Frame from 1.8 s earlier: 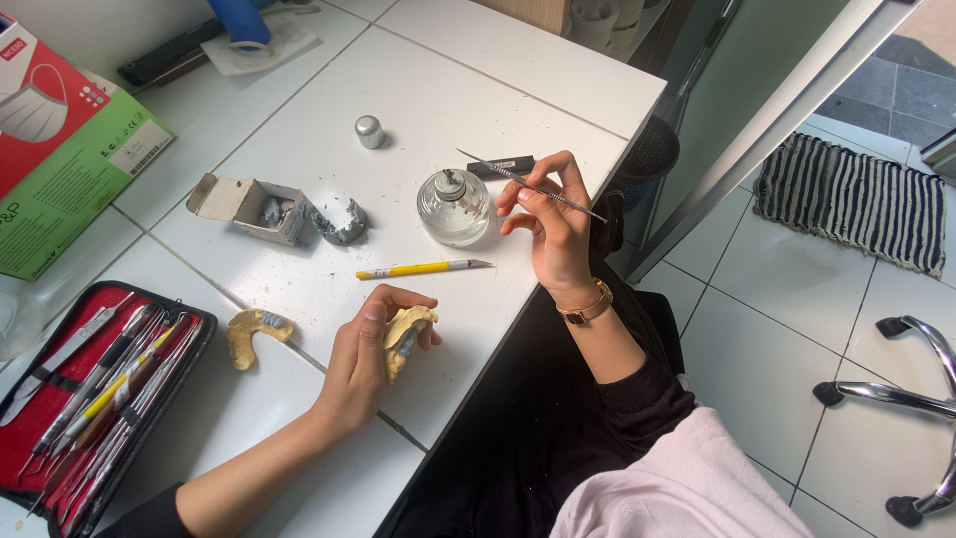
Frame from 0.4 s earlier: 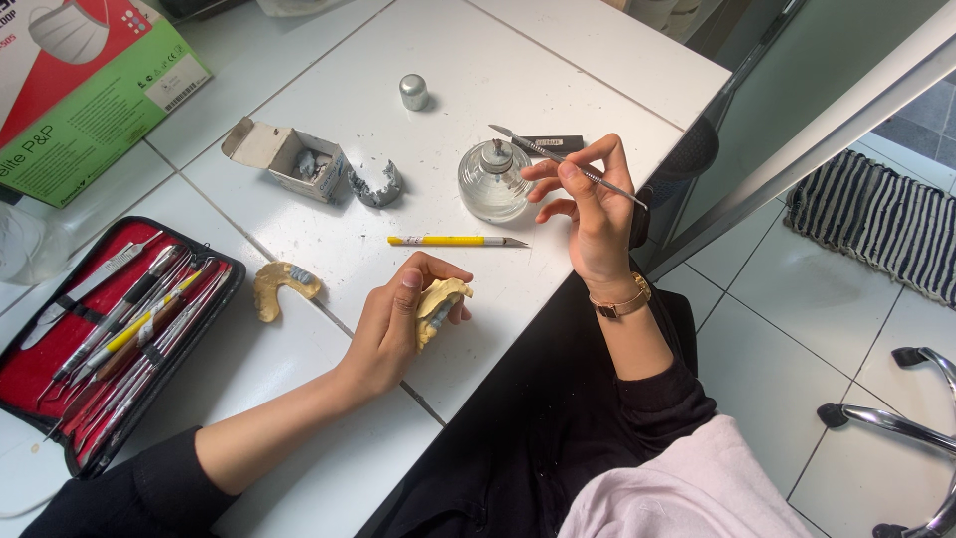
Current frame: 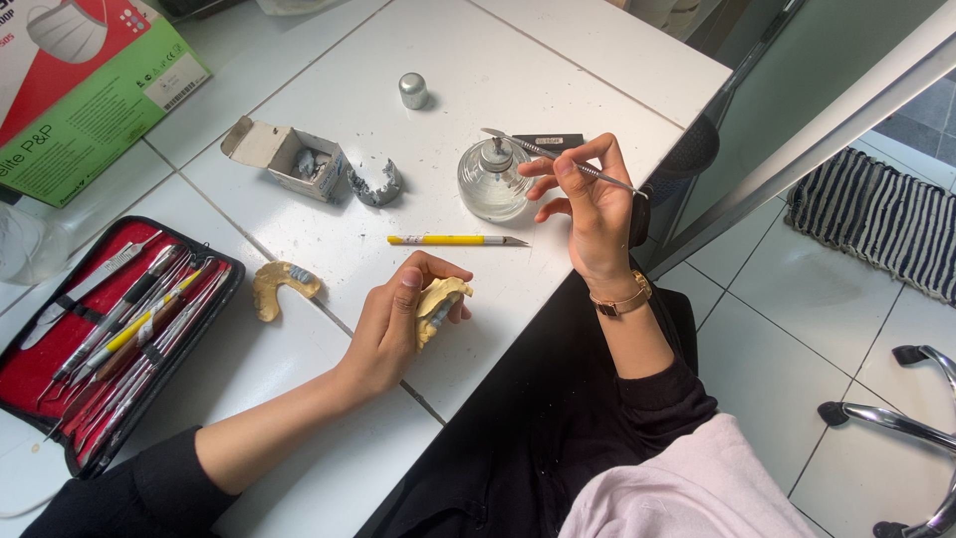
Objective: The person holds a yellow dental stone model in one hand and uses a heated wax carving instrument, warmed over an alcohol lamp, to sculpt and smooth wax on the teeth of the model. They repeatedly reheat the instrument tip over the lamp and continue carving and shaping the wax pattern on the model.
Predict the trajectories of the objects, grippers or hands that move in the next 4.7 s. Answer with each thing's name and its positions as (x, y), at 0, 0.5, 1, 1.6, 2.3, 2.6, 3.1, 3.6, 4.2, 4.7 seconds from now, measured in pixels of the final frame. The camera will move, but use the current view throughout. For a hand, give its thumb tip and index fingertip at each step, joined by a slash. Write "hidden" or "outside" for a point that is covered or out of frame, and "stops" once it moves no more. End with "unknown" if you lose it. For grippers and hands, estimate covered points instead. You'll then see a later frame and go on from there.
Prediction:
right hand: (564, 163)/(568, 163) (551, 168)/(557, 162) (558, 163)/(566, 158) (546, 176)/(561, 167) (544, 173)/(555, 167) (545, 172)/(554, 167) (554, 169)/(564, 167) stops

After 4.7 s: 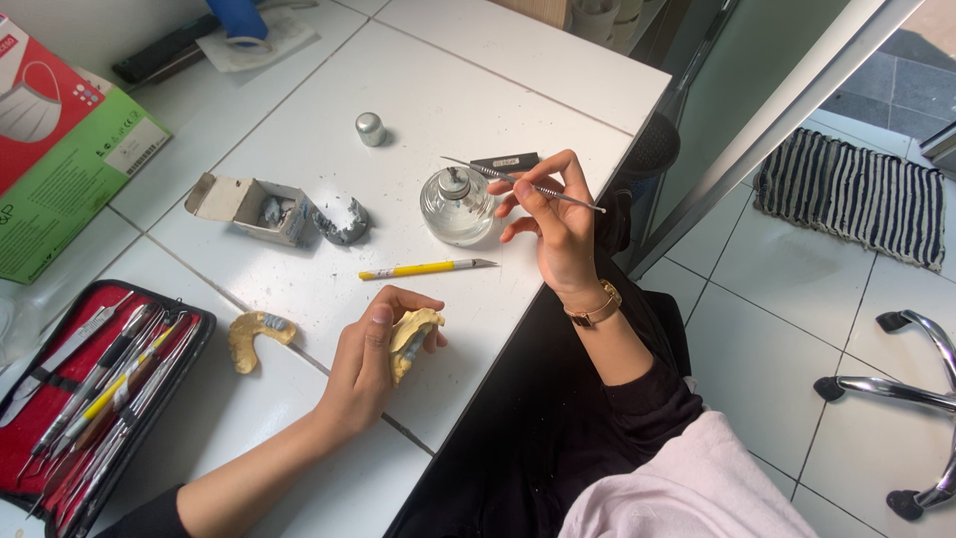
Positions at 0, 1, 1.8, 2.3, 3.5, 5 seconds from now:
yellow dental stone model with blue wax: (411, 339) (425, 336) (412, 331) (414, 330) (419, 331) (428, 330)
metal wax carving instrument: (524, 182) (520, 181) (772, 105) (830, 175) (604, 150) hidden
right hand: (521, 185)/(529, 180) (521, 178)/(534, 183) (784, 99)/(796, 115) (876, 198)/(800, 180) (597, 151)/(611, 148) (732, 111)/(670, 150)

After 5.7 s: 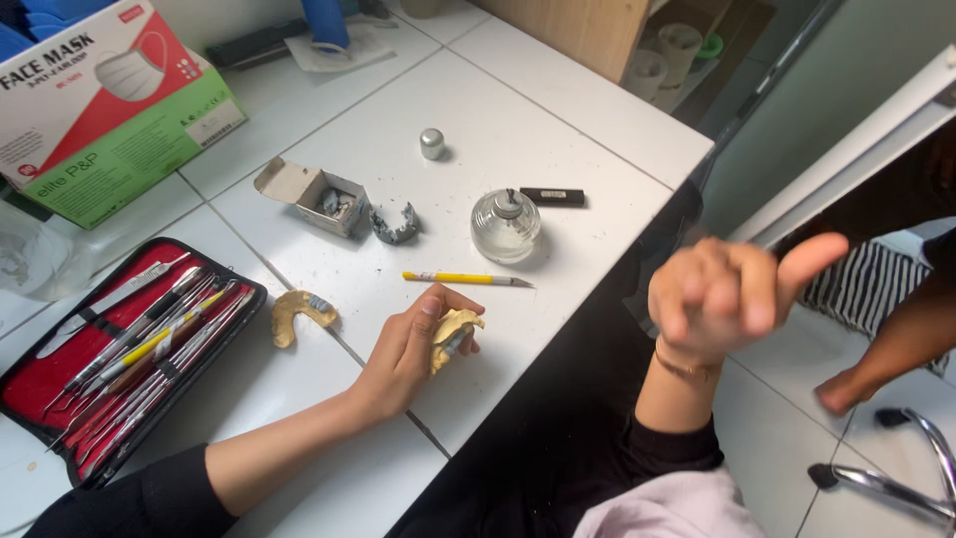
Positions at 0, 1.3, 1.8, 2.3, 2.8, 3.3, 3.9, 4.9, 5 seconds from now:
metal wax carving instrument: hidden (565, 211) (558, 307) (582, 319) (584, 334) (585, 315) (582, 330) stops
left hand: (427, 299)/(477, 317) (438, 299)/(483, 317) (438, 297)/(485, 318) (446, 305)/(486, 326) stops
right hand: (847, 241)/(761, 329) (565, 203)/(583, 207) (562, 315)/(530, 325) (559, 313)/(581, 305) (547, 320)/(577, 323) (559, 312)/(587, 308) (545, 318)/(579, 312) stops

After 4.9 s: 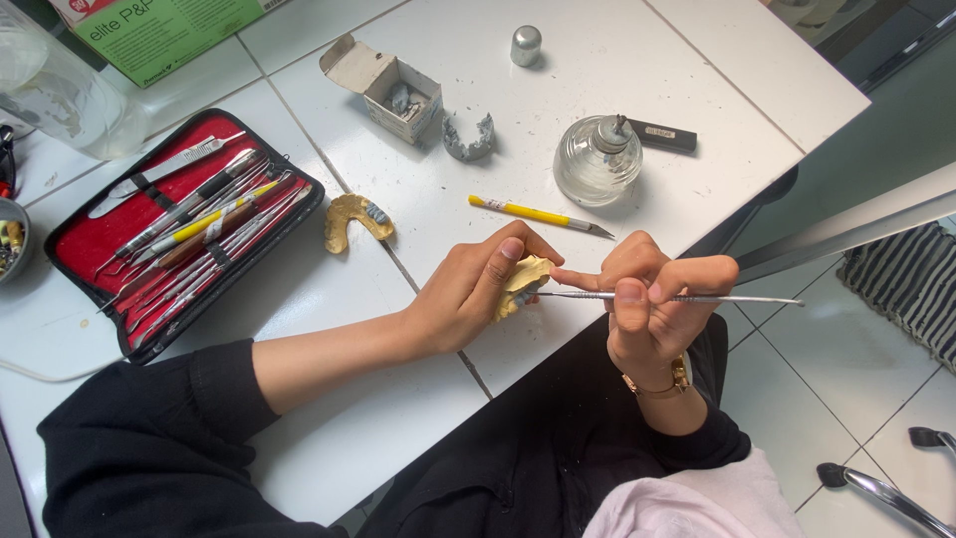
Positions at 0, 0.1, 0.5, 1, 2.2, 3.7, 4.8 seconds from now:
metal wax carving instrument: (665, 297) (664, 298) (665, 297) (665, 296) (733, 164) (695, 169) (596, 221)
right hand: (623, 274)/(664, 276) (627, 273)/(665, 276) (629, 272)/(666, 274) (632, 269)/(668, 275) (733, 159)/(754, 167) (752, 180)/(713, 192) (565, 243)/(600, 244)

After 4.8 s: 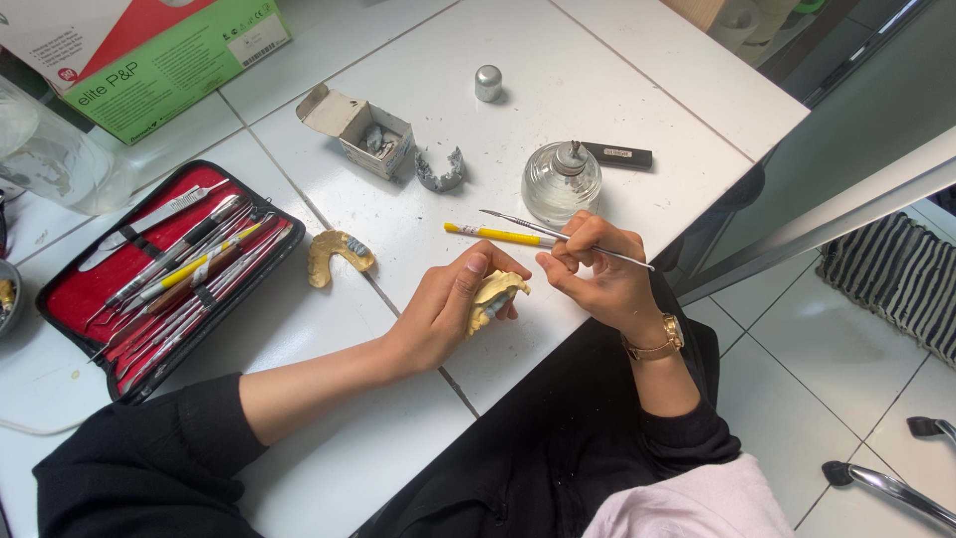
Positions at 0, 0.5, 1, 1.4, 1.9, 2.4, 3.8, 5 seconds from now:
metal wax carving instrument: (568, 239) (565, 236) (559, 234) (569, 240) (573, 236) (588, 235) (663, 180) (651, 198)
right hand: (541, 261)/(573, 261) (541, 261)/(570, 257) (549, 251)/(563, 258) (539, 268)/(575, 260) (549, 253)/(584, 257) (559, 254)/(596, 250) (711, 205)/(696, 200) (651, 195)/(673, 210)

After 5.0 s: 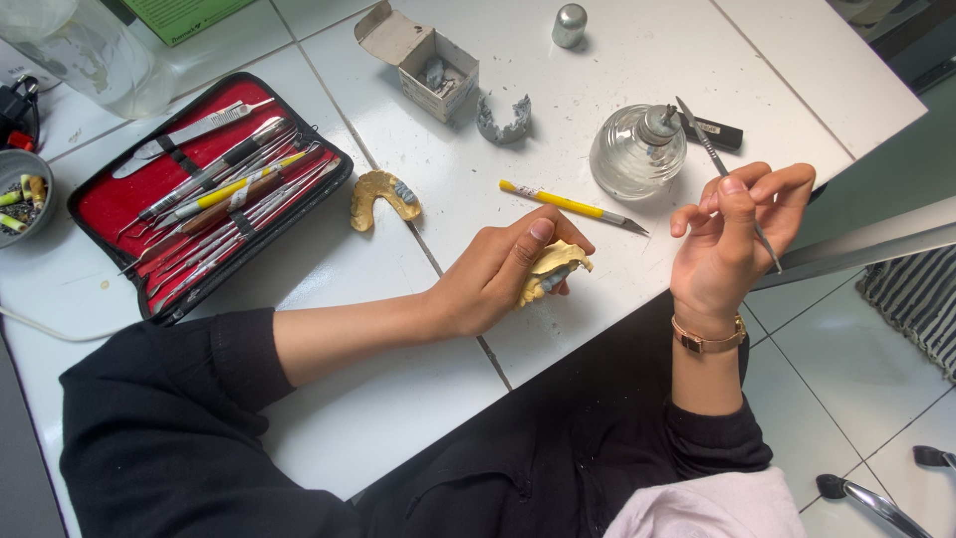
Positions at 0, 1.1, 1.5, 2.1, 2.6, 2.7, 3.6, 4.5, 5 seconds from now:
metal wax carving instrument: (729, 184) (712, 176) (713, 180) (709, 181) (707, 182) (707, 182) (709, 183) (709, 190) (698, 204)
right hand: (730, 180)/(751, 200) (708, 178)/(740, 185) (719, 175)/(746, 191) (709, 175)/(736, 189) (710, 177)/(737, 191) (711, 176)/(737, 190) (710, 179)/(741, 192) (715, 185)/(741, 196) (694, 201)/(719, 195)

